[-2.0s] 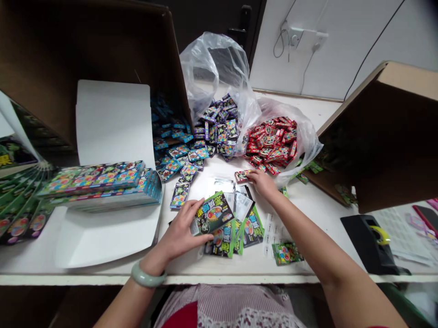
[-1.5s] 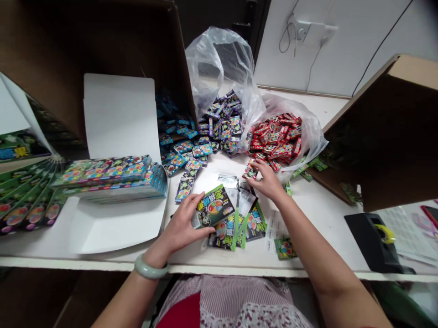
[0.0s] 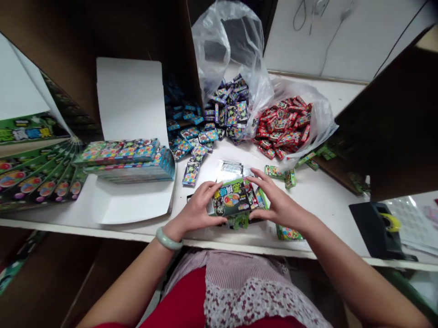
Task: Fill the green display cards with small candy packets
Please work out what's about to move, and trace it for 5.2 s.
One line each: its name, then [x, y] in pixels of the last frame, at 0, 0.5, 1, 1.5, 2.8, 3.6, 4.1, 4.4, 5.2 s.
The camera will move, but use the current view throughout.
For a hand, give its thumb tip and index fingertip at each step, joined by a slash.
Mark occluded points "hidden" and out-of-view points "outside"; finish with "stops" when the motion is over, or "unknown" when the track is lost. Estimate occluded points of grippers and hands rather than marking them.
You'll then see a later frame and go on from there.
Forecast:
green and black display card: [233, 199] [216, 189] [212, 189] [213, 191] [226, 207] [224, 203] [202, 199] [196, 195] [218, 200]
purple candy packet: hidden [229, 133] [225, 140] [249, 175] [255, 202] hidden hidden hidden hidden
blue candy packet: hidden hidden hidden hidden hidden hidden [213, 144] [225, 153] [256, 187]
left hand: [226, 221]/[225, 183] [214, 210]/[207, 175] [210, 209]/[203, 175] [213, 210]/[208, 179] [222, 230]/[225, 192] [224, 228]/[220, 188] [204, 224]/[194, 184] [199, 218]/[190, 183] [215, 221]/[212, 185]
right hand: [250, 213]/[245, 185] [235, 135]/[231, 132] [229, 144]/[227, 140] [256, 180]/[252, 177] [267, 215]/[248, 195] [249, 214]/[242, 193] [209, 146]/[215, 142] [231, 158]/[231, 156] [257, 201]/[251, 177]

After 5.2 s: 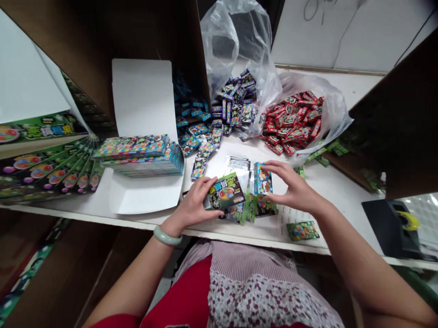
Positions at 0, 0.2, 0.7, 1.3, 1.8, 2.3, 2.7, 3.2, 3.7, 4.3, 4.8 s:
green and black display card: [224, 192] [230, 197] [233, 192] [244, 214] [238, 213] [240, 221] [240, 224] [239, 226] [241, 226] [238, 220] [239, 220]
blue candy packet: [263, 179] [260, 194] [249, 187] hidden hidden hidden hidden hidden hidden hidden hidden
left hand: [222, 213]/[219, 178] [227, 217]/[228, 180] [231, 214]/[227, 178] [240, 202]/[234, 177] [235, 182]/[232, 176] [239, 192]/[238, 193] [240, 192]/[237, 192] [237, 197]/[234, 200] [237, 201]/[240, 203] [233, 196]/[233, 193] [236, 194]/[236, 189]
right hand: [263, 193]/[258, 169] [269, 210]/[252, 185] [250, 201]/[248, 177] [262, 192]/[266, 185] [256, 189]/[258, 184] [250, 198]/[248, 191] [249, 195]/[252, 194] [250, 199]/[252, 203] [256, 205]/[253, 203] [266, 195]/[261, 189] [288, 193]/[289, 195]

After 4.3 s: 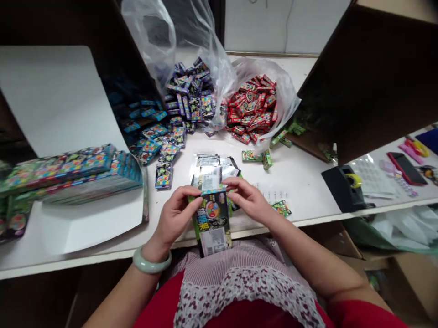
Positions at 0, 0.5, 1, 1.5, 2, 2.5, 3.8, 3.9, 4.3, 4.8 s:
green and black display card: [213, 222] [215, 222] [215, 223] [214, 224] [173, 197] [57, 173] [83, 165] stops
left hand: [199, 200]/[199, 196] [203, 197]/[203, 192] [207, 198]/[207, 197] [211, 199]/[205, 197] [139, 230]/[141, 208] [73, 188]/[79, 166] [91, 166]/[91, 154] [163, 187]/[163, 176] [212, 194]/[206, 181] [260, 193]/[262, 191]
right hand: [234, 190]/[228, 185] [260, 181]/[261, 184] [212, 190]/[218, 193] [211, 190]/[216, 191] [218, 174]/[216, 176] [220, 197]/[221, 198] [222, 188]/[222, 186] [221, 186]/[218, 180] [276, 178]/[274, 174] [290, 190]/[293, 186]

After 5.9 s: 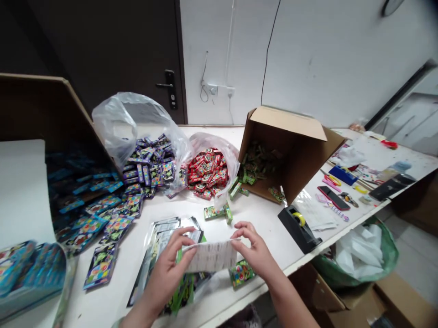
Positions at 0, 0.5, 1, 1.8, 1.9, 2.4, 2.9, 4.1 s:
white sticker sheet: [210, 257] [207, 274] [209, 281] [211, 290] [211, 296] [212, 291] [208, 257] [239, 257]
green candy packet: [242, 272] [242, 272] hidden hidden hidden hidden [248, 269] [244, 263]
left hand: [194, 247]/[194, 249] [196, 256]/[195, 250] [197, 258]/[195, 257] [197, 263]/[192, 268] [197, 263]/[192, 272] [198, 267]/[193, 264] [195, 245]/[190, 243] unknown
right hand: [231, 242]/[231, 242] [226, 248]/[230, 248] [228, 251]/[232, 256] [221, 269]/[224, 275] [221, 270]/[225, 277] [222, 266]/[225, 264] [255, 275]/[246, 261] [285, 121]/[283, 118]

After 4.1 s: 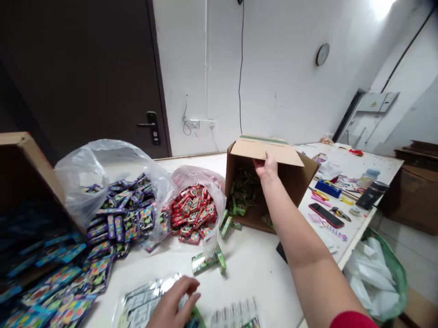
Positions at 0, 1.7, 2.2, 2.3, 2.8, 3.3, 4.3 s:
cardboard box with green tape: [267, 182] [248, 162] [212, 150] [210, 148] [234, 138] [262, 128] hidden
heap of green candy packets: [243, 193] [240, 198] [234, 202] [232, 207] [227, 227] stops
right hand: [266, 152]/[263, 150] [260, 215]/[258, 211] [264, 206]/[263, 203] [265, 204]/[264, 203] [255, 200]/[256, 199] [260, 196]/[261, 196] outside

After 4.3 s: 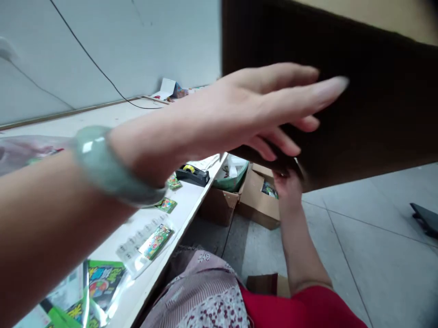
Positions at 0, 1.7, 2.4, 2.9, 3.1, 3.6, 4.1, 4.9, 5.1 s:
left hand: [334, 89]/[336, 91] outside outside outside outside outside outside outside outside
right hand: [286, 165]/[290, 159] [201, 239]/[201, 236] unknown

